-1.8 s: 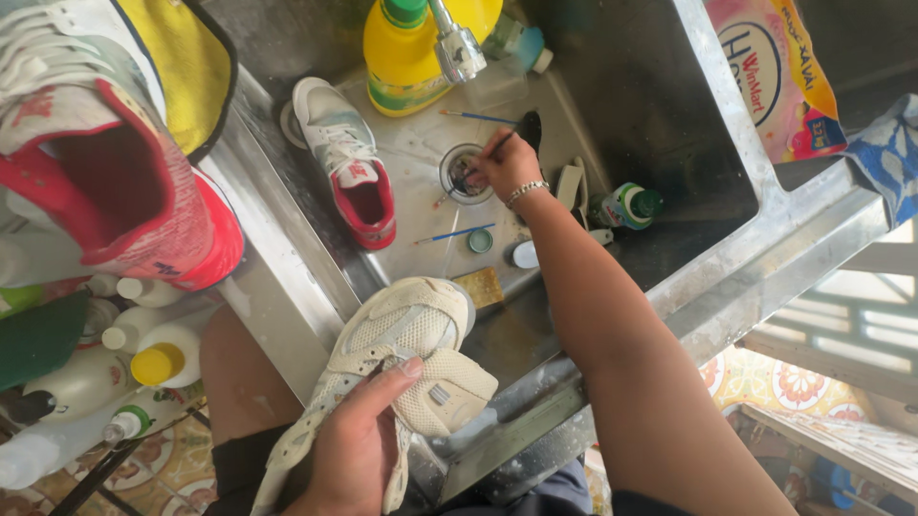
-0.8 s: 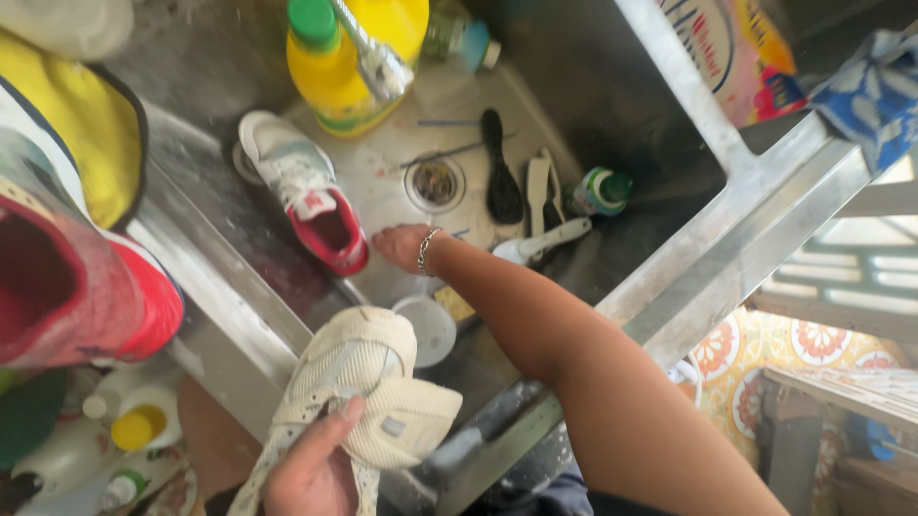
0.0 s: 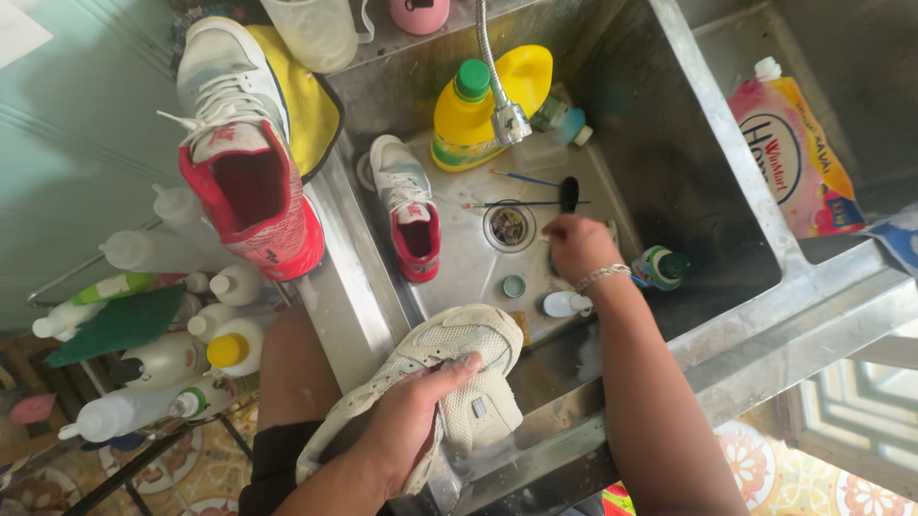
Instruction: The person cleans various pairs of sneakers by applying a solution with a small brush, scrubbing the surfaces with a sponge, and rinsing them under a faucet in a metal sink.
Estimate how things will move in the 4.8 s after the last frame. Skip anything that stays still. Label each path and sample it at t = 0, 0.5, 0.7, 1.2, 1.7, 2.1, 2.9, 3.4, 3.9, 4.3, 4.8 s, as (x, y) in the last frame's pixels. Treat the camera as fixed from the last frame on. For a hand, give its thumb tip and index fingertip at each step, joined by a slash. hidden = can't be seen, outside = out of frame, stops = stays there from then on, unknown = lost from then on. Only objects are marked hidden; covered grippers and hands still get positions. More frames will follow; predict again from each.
beige mesh sneaker: (423, 384) (429, 379) (435, 375) (427, 375) (415, 380) (410, 370) (416, 341) (381, 351) stops
blue paintbrush: (525, 178) (525, 178) (527, 185) (532, 208) (540, 243) (620, 220) outside (514, 104) (530, 284) (530, 289) (538, 288)
left hand: (467, 360)/(493, 359) (455, 377)/(476, 381) (459, 379)/(480, 385) (458, 373)/(481, 370) (455, 373)/(480, 359) (445, 362)/(463, 345) (437, 347)/(452, 324) (418, 340)/(437, 317) stops
right hand: (553, 235)/(546, 230) (503, 231)/(506, 212) (518, 206)/(511, 177) (507, 205)/(512, 198) (546, 225)/(541, 204) (612, 207)/(600, 195) outside (525, 102)/(524, 94) (531, 275)/(542, 275) (526, 274)/(543, 276) (531, 274)/(550, 275)

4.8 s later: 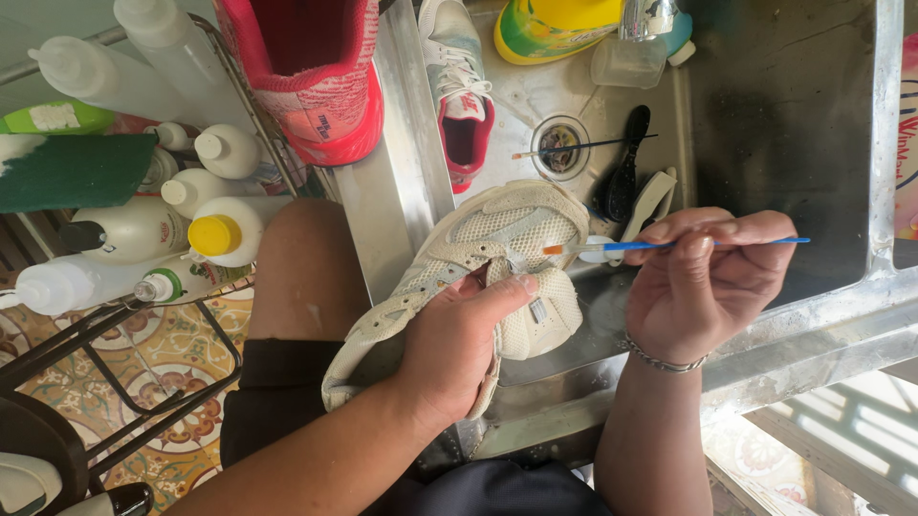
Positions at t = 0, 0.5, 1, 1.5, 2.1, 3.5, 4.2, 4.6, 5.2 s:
beige mesh sneaker: (463, 277) (463, 278) (463, 275) (462, 276) (463, 276) (475, 281) (455, 301) stops
blue paintbrush: (674, 245) (671, 248) (665, 248) (659, 251) (667, 246) outside (661, 250) (656, 266) (669, 275)
left hand: (525, 280)/(542, 247) (523, 281)/(540, 248) (525, 279)/(537, 246) (526, 282)/(538, 245) (524, 281)/(537, 242) (519, 295)/(515, 245) (519, 297)/(532, 258) stops
right hand: (694, 229)/(717, 236) (688, 233)/(716, 241) (686, 231)/(712, 239) (679, 232)/(707, 240) (687, 229)/(717, 235) outside (691, 242)/(711, 238) (675, 253)/(696, 260) (684, 259)/(709, 272)

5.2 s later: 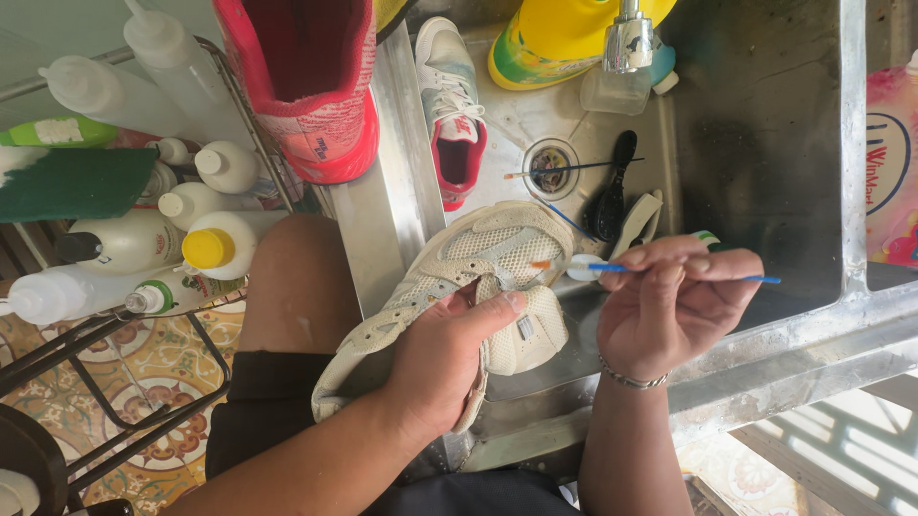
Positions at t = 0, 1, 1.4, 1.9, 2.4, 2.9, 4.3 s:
beige mesh sneaker: (452, 294) (470, 291) (473, 286) (453, 282) (459, 288) (457, 285) (703, 363)
blue paintbrush: (654, 272) outside outside (681, 169) (645, 253) (649, 259) hidden
left hand: (513, 297)/(527, 261) (520, 298)/(528, 257) (515, 298)/(507, 244) (517, 284)/(527, 245) (518, 288)/(528, 254) (515, 285)/(527, 253) outside/(814, 432)
right hand: (667, 257)/(691, 269) outside outside (724, 148)/(744, 159) (662, 242)/(682, 255) (658, 244)/(685, 257) (625, 485)/(654, 398)

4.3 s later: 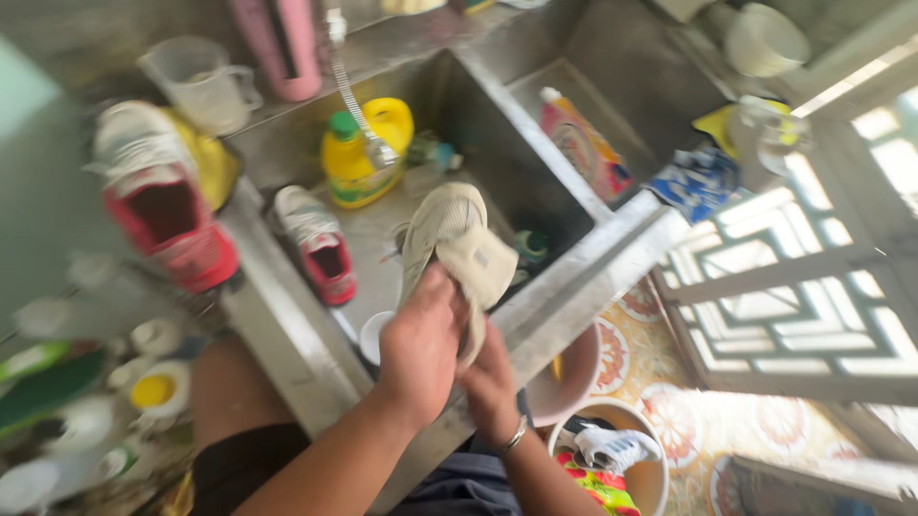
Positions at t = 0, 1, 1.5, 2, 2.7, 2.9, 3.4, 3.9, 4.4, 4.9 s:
beige mesh sneaker: (452, 265) (622, 204) (629, 209) stops
red and white sneaker: (316, 244) (316, 244) (316, 244) (316, 244) (316, 244) (316, 244) (316, 244) (316, 244) (316, 244) (307, 220)
left hand: (433, 285)/(466, 252) (364, 207)/(371, 226) (381, 184)/(385, 190) (407, 183)/(406, 181) (401, 178)/(382, 191) (385, 167)/(364, 170) (375, 165)/(395, 187) (432, 173)/(416, 173) (391, 189)/(388, 196) (355, 255)/(348, 254)
right hand: (460, 370)/(469, 313) (643, 160)/(653, 164) (346, 44)/outside (403, 176)/(398, 172) (407, 187)/(384, 192) (399, 190)/(389, 184) (404, 179)/(394, 185) (417, 221)/(412, 193) (416, 200)/(409, 180) (415, 231)/(409, 201)

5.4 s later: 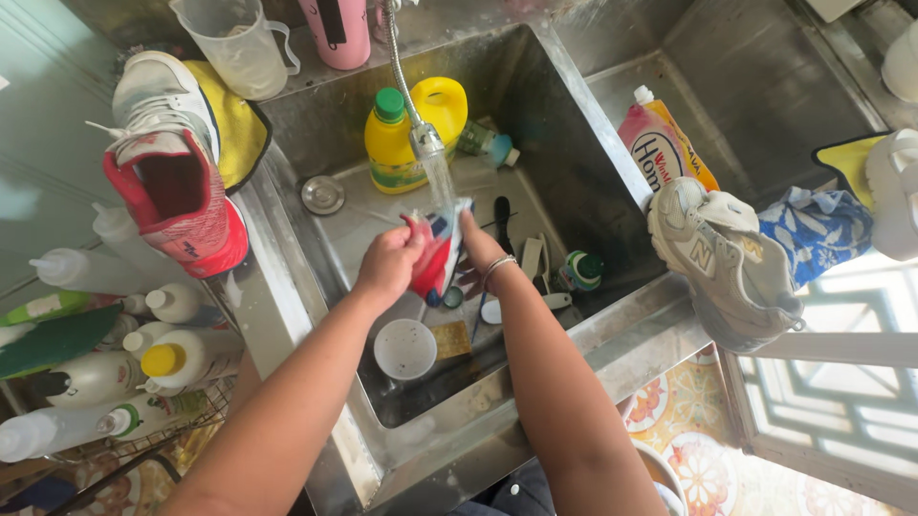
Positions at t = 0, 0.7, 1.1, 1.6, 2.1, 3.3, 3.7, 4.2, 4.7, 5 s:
red and white sneaker: (438, 251) (486, 182) (473, 204) (470, 210) (462, 213) (452, 206) (469, 197) (463, 200) (431, 224) (435, 224)
left hand: (420, 232)/(426, 245) (459, 182)/(466, 191) (471, 178)/(463, 199) (461, 179)/(461, 197) (461, 180)/(457, 201) (436, 197)/(448, 198) (446, 180)/(451, 193) (447, 184)/(459, 192) (433, 201)/(446, 209) (432, 201)/(450, 212)
right hand: (458, 219)/(454, 236) (478, 184)/(528, 174) (476, 189)/(492, 192) (474, 194)/(487, 195) (469, 197)/(478, 197) (463, 182)/(461, 188) (484, 177)/(494, 181) (489, 177)/(477, 190) (469, 196)/(444, 216) (475, 198)/(449, 221)

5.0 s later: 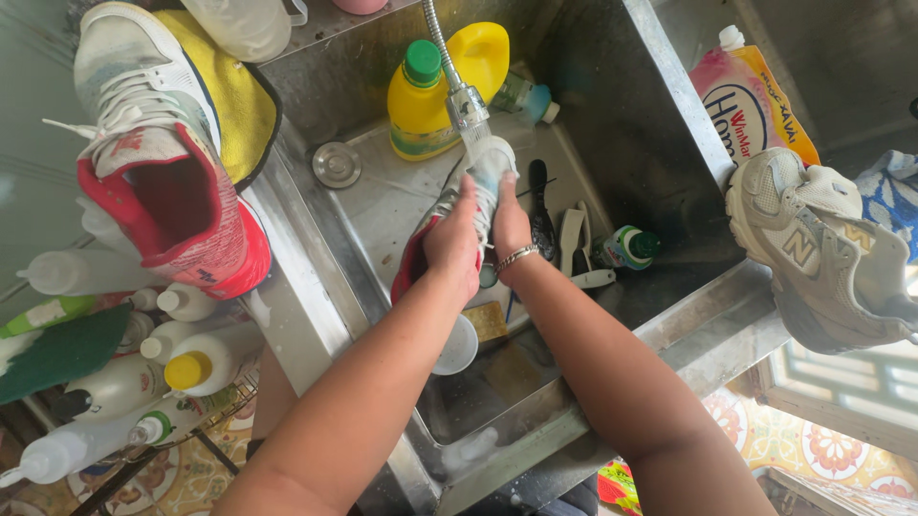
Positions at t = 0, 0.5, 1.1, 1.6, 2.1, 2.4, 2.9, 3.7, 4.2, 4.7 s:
red and white sneaker: (465, 208) (487, 186) (508, 170) (514, 159) (555, 163) (557, 171) (557, 140) (519, 235) (440, 425) (439, 468)
white plastic scoop: (592, 278) (592, 278) (592, 278) (592, 278) (592, 278) (592, 278) (592, 278) (543, 298) (503, 314) (463, 303)
left hand: (464, 186)/(484, 195) (493, 172)/(500, 174) (515, 167)/(512, 164) (519, 161)/(517, 156) (539, 179)/(542, 166) (530, 183)/(538, 157) (464, 145)/(545, 140) (377, 270)/(505, 240) (354, 451)/(433, 388) outside/(460, 453)
right hand: (512, 175)/(476, 198) (537, 160)/(506, 176) (557, 152)/(540, 164) (563, 140)/(548, 150) (578, 164)/(608, 145) (594, 170)/(626, 160) (564, 202)/(576, 201) (549, 204)/(579, 190) (484, 336)/(476, 317) (412, 344)/(411, 320)

